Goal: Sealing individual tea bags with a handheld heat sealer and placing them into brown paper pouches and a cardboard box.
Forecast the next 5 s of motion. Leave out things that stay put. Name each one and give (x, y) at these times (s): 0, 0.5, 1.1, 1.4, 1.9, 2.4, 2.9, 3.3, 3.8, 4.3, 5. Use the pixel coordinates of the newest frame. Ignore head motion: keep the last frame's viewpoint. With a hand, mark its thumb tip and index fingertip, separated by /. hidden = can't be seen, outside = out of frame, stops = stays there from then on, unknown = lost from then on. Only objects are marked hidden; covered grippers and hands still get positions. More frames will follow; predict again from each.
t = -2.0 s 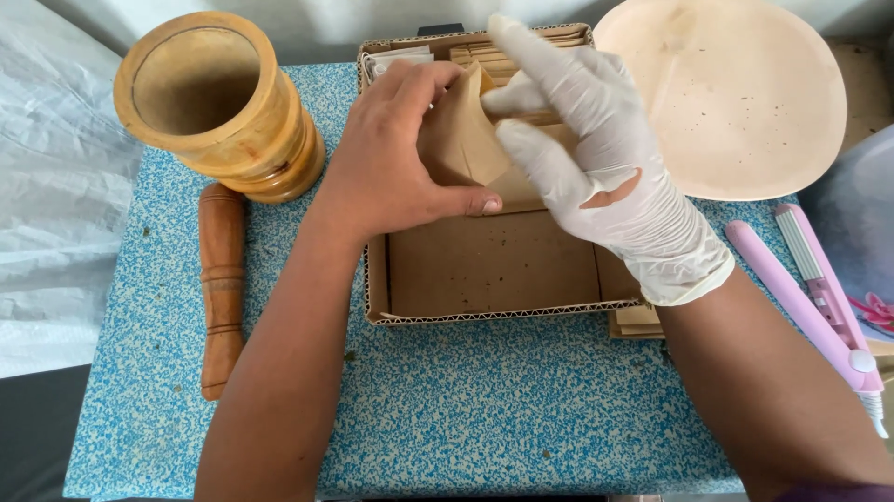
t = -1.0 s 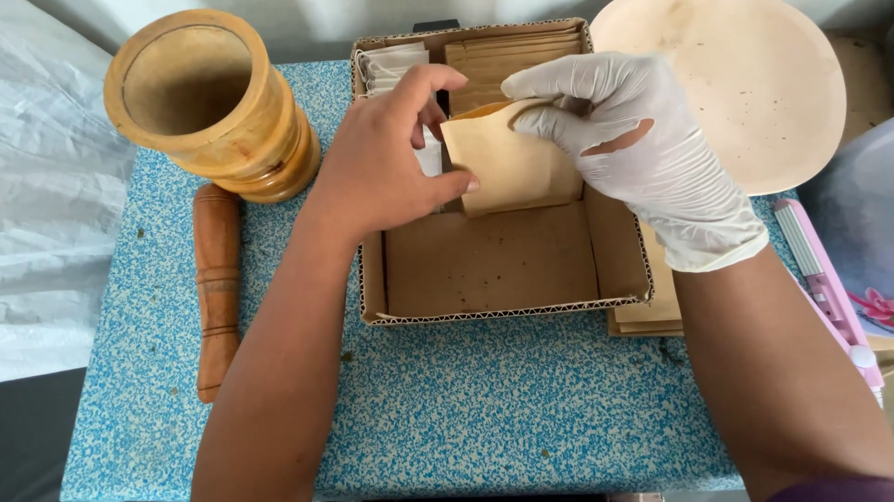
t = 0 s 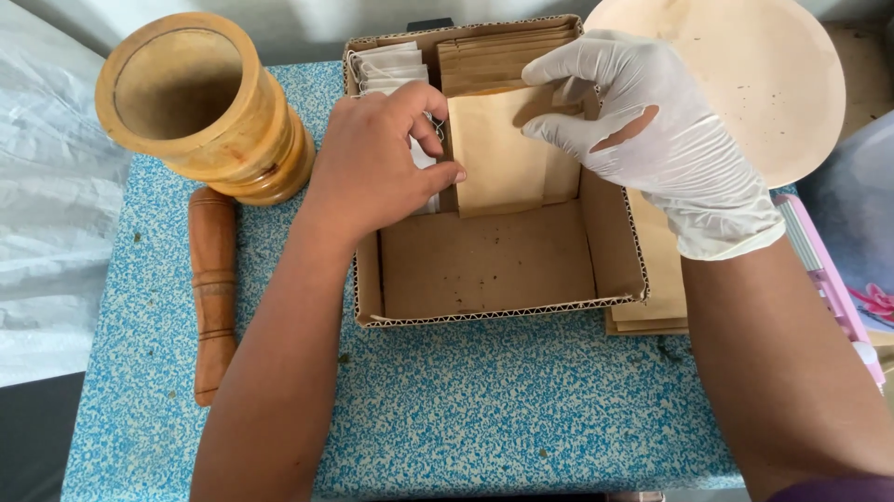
pink handheld heat sealer: (827, 287) (827, 287) (827, 287) (827, 287) (810, 284) (794, 281) (805, 265) (789, 211) (589, 94) (579, 92) (556, 109)
left hand: (458, 174)/(441, 125) (452, 125)/(423, 85) (508, 188)/(479, 70) (568, 163)/(534, 39) (837, 275)/(824, 120) (776, 290)/(845, 218) (796, 249)/(839, 215) (749, 195)/(808, 141) (486, 171)/(461, 96) (470, 124)/(450, 126) (487, 143)/(461, 145)
right hand: (526, 125)/(529, 80) (504, 155)/(499, 86) (514, 179)/(505, 70) (561, 159)/(557, 44) (817, 219)/(890, 112) (807, 287)/(843, 236) (834, 290)/(856, 237) (774, 234)/(830, 172) (593, 123)/(581, 46) (581, 114)/(575, 39) (557, 109)/(545, 119)

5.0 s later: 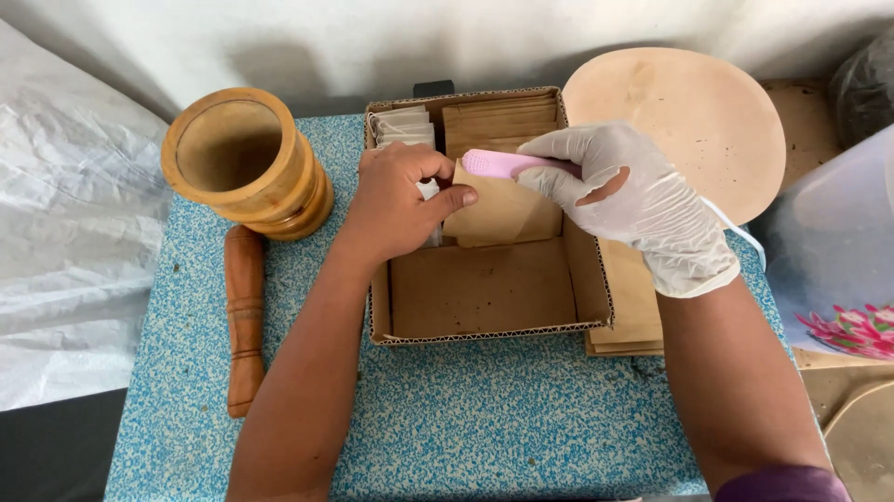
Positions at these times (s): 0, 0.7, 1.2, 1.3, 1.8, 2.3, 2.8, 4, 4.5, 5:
brown paper pouch: (494, 206) (488, 213) (488, 210) (489, 211) (486, 210) (484, 204) (479, 207) (476, 189) (475, 206) (475, 203)
pink handheld heat sealer: (528, 166) (519, 168) (518, 167) (517, 168) (513, 162) (505, 159) (503, 162) (504, 148) (500, 156) (495, 167)
left hand: (474, 193)/(453, 194) (477, 192)/(444, 200) (476, 188)/(445, 197) (478, 189)/(445, 201) (487, 198)/(455, 93) (468, 183)/(442, 99) (471, 186)/(431, 96) (479, 196)/(451, 107) (483, 197)/(464, 125) (461, 185)/(453, 150)
right hand: (525, 171)/(518, 176) (526, 173)/(510, 172) (528, 180)/(513, 174) (523, 179)/(510, 172) (519, 180)/(509, 176) (505, 181)/(497, 179) (501, 184)/(496, 184) (499, 180)/(499, 183) (498, 184)/(500, 187) (499, 188)/(503, 194)

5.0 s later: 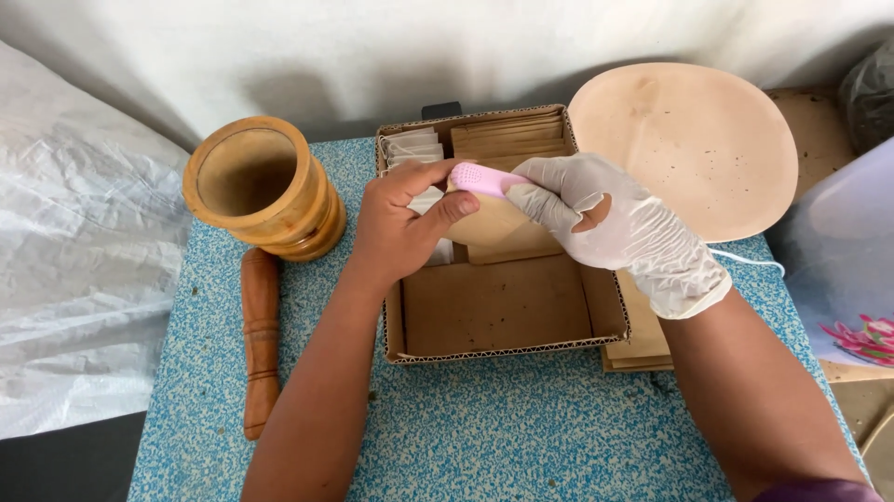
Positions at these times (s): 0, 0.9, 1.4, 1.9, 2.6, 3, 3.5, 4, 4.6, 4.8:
brown paper pouch: (487, 219) (488, 225) (479, 232) (477, 222) (460, 219) (482, 219) (515, 226) (513, 230) (504, 231) (505, 230)
pink handheld heat sealer: (507, 183) (503, 183) (502, 183) (496, 191) (489, 200) (504, 183) (533, 186) (531, 197) (522, 187) (523, 185)
left hand: (473, 202)/(465, 168) (491, 200)/(476, 177) (499, 218)/(475, 180) (494, 216)/(474, 183) (498, 223)/(470, 191) (502, 224)/(464, 161) (488, 222)/(471, 165) (483, 228)/(476, 185) (480, 227)/(475, 174) (481, 225)/(473, 169)
right hand: (512, 204)/(516, 209) (504, 208)/(512, 217) (498, 210)/(509, 221) (494, 212)/(507, 225) (486, 212)/(499, 225) (510, 200)/(511, 208) (533, 188)/(564, 200) (536, 199)/(566, 212) (524, 193)/(542, 200) (523, 195)/(541, 196)

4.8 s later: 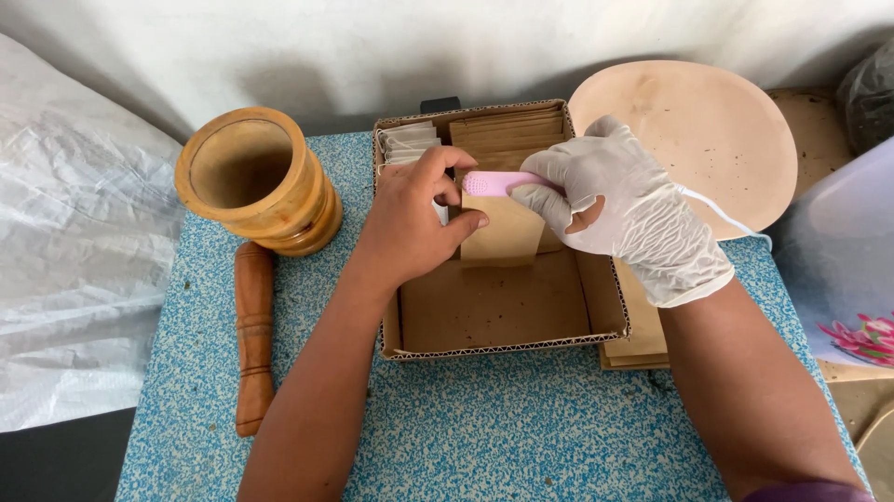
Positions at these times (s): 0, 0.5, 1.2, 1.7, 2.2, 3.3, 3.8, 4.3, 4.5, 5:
pink handheld heat sealer: (520, 183) (518, 182) (540, 157) (540, 169) (546, 172) (534, 179) (528, 188) (523, 175) (521, 180) (517, 182)
left hand: (478, 223)/(470, 166) (476, 222)/(469, 161) (491, 213)/(464, 126) (491, 225)/(457, 127) (485, 223)/(470, 148) (477, 216)/(457, 145) (478, 218)/(461, 147) (479, 213)/(460, 152) (479, 215)/(458, 154) (481, 214)/(464, 162)
right hand: (520, 193)/(538, 194) (518, 193)/(531, 188) (534, 180)/(546, 144) (540, 189)/(547, 169) (532, 202)/(547, 159) (539, 184)/(558, 192) (534, 189)/(557, 210) (531, 182)/(534, 186) (530, 184)/(531, 191) (523, 187)/(566, 209)

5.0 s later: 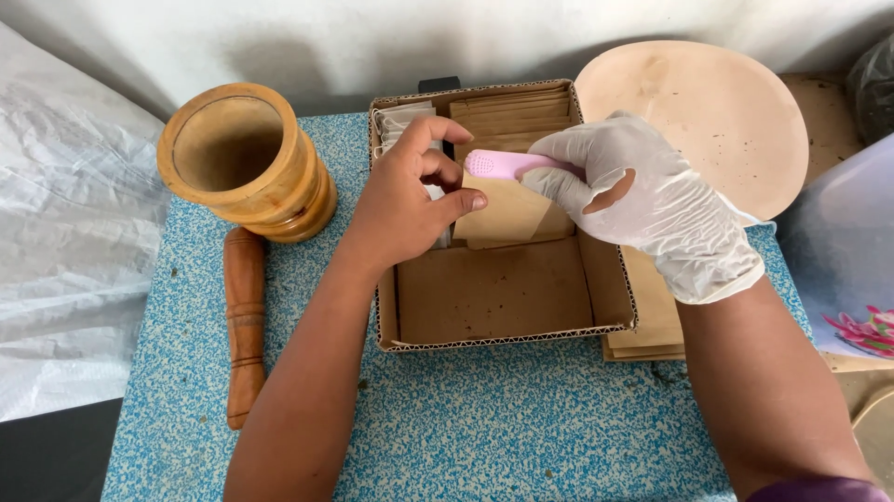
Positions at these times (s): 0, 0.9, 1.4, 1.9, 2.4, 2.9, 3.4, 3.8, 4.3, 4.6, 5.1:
brown paper pouch: (504, 208) (488, 214) (489, 215) (487, 214) (496, 208) (494, 213) (489, 215) (493, 215) (492, 216) (494, 212) (511, 205)
pink handheld heat sealer: (522, 166) (531, 176) (515, 173) (496, 170) (507, 167) (505, 171) (505, 172) (504, 174) (501, 175) (507, 172) (529, 157)
left hand: (483, 200)/(467, 144) (473, 165)/(470, 170) (476, 169)/(475, 171) (474, 165)/(471, 178) (491, 193)/(476, 134) (496, 196)/(483, 159) (488, 195)/(480, 164) (500, 205)/(469, 171) (497, 206)/(469, 177) (499, 238)/(476, 140) (485, 220)/(471, 132)
right hand: (529, 171)/(574, 196) (547, 124)/(512, 118) (520, 173)/(517, 138) (507, 153)/(550, 201) (509, 153)/(551, 195) (498, 162)/(543, 197) (499, 166)/(547, 196) (499, 172)/(547, 198) (498, 179)/(549, 200) (501, 169)/(545, 198) (519, 153)/(558, 182)

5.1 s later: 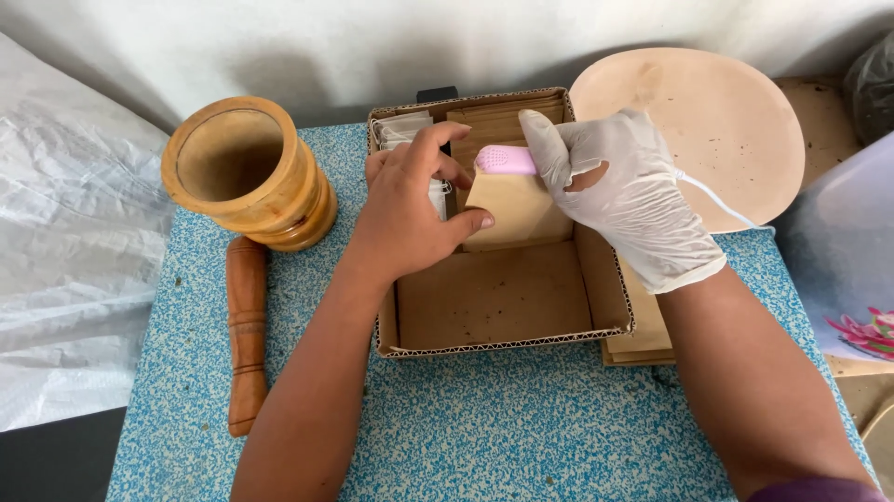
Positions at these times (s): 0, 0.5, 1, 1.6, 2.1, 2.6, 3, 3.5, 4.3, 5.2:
pink handheld heat sealer: (525, 160) (515, 176) (512, 181) (511, 178) (511, 180) (511, 178) (509, 177) (549, 136) (767, 215) (798, 310)
left hand: (482, 223)/(467, 136) (486, 217)/(466, 133) (479, 226)/(473, 137) (479, 226)/(475, 142) (478, 225)/(476, 149) (475, 222)/(476, 173) (471, 219)/(474, 167) (488, 195)/(454, 135) (695, 172)/(745, 131) (779, 294)/(778, 290)
right hand: (516, 157)/(555, 184) (509, 152)/(559, 194) (507, 154)/(558, 193) (508, 155)/(558, 188) (504, 159)/(556, 188) (507, 157)/(560, 182) (507, 166)/(552, 185) (517, 147)/(552, 113) (756, 249)/(797, 170) (772, 335)/(818, 290)

